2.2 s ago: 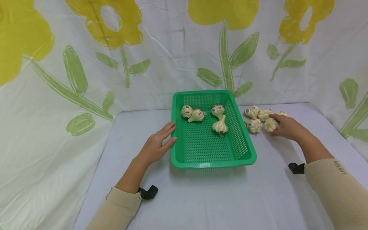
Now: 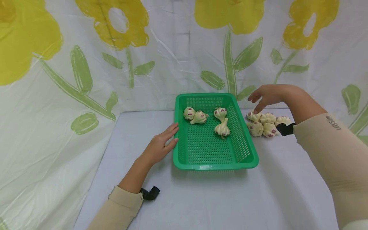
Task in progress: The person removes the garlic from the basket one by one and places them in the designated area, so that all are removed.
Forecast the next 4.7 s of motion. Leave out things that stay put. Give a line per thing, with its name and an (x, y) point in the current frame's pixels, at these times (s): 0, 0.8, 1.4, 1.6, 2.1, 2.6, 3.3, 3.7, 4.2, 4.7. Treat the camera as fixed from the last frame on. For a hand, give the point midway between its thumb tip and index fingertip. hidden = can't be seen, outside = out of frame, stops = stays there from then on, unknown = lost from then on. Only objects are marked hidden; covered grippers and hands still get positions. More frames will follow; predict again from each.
white garlic bulb with purple marks: (223, 130) (223, 130) (223, 130) (221, 129) (212, 127) (210, 127) (207, 122) (207, 121) (207, 120) (207, 117)
right hand: (247, 107) (205, 117) (209, 124) (210, 126) (207, 128) (206, 127) (202, 123) (202, 122) stops

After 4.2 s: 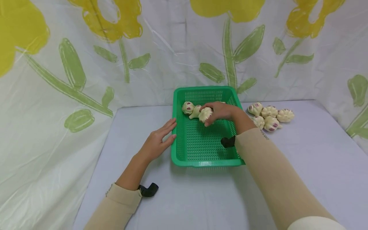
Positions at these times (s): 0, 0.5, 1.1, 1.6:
white garlic bulb with purple marks: (205, 115) (205, 112) (206, 111) (207, 103)
right hand: (200, 117) (198, 116) (199, 115) (200, 107)

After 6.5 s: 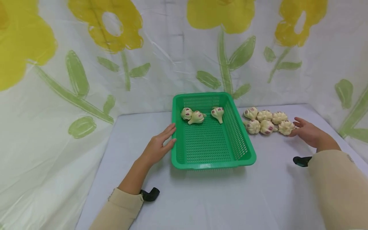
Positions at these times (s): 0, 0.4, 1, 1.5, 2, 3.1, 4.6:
white garlic bulb with purple marks: (217, 113) (217, 113) (217, 113) (217, 113) (216, 115) (208, 117) (201, 109)

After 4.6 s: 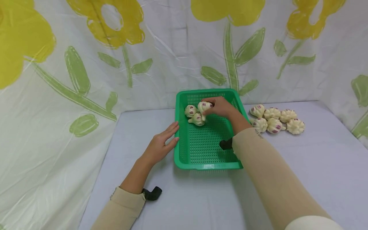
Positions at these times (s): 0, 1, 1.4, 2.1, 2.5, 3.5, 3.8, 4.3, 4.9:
white garlic bulb with purple marks: (205, 107) (204, 100) (211, 96) (244, 82) (267, 90) (277, 131) (275, 133) (272, 136) (271, 138)
right hand: (199, 107) (201, 100) (207, 96) (240, 82) (262, 91) (272, 129) (271, 133) (268, 134) (267, 136)

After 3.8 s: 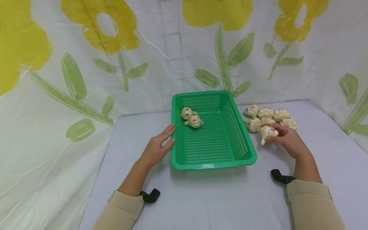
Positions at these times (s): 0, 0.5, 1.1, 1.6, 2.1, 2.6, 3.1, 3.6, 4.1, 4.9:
right hand: (264, 132) (262, 133) (261, 135) (261, 134) (261, 133) (261, 133) (265, 130) (261, 116) (227, 106) (193, 108)

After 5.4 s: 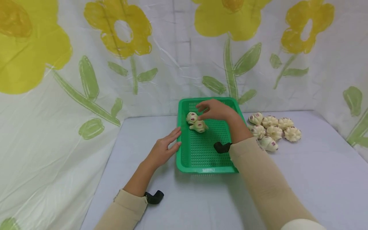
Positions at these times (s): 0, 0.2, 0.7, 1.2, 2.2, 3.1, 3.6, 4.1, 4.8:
right hand: (194, 113) (195, 115) (196, 118) (195, 121) (196, 126) (196, 128) (196, 127) (196, 129) (194, 123)

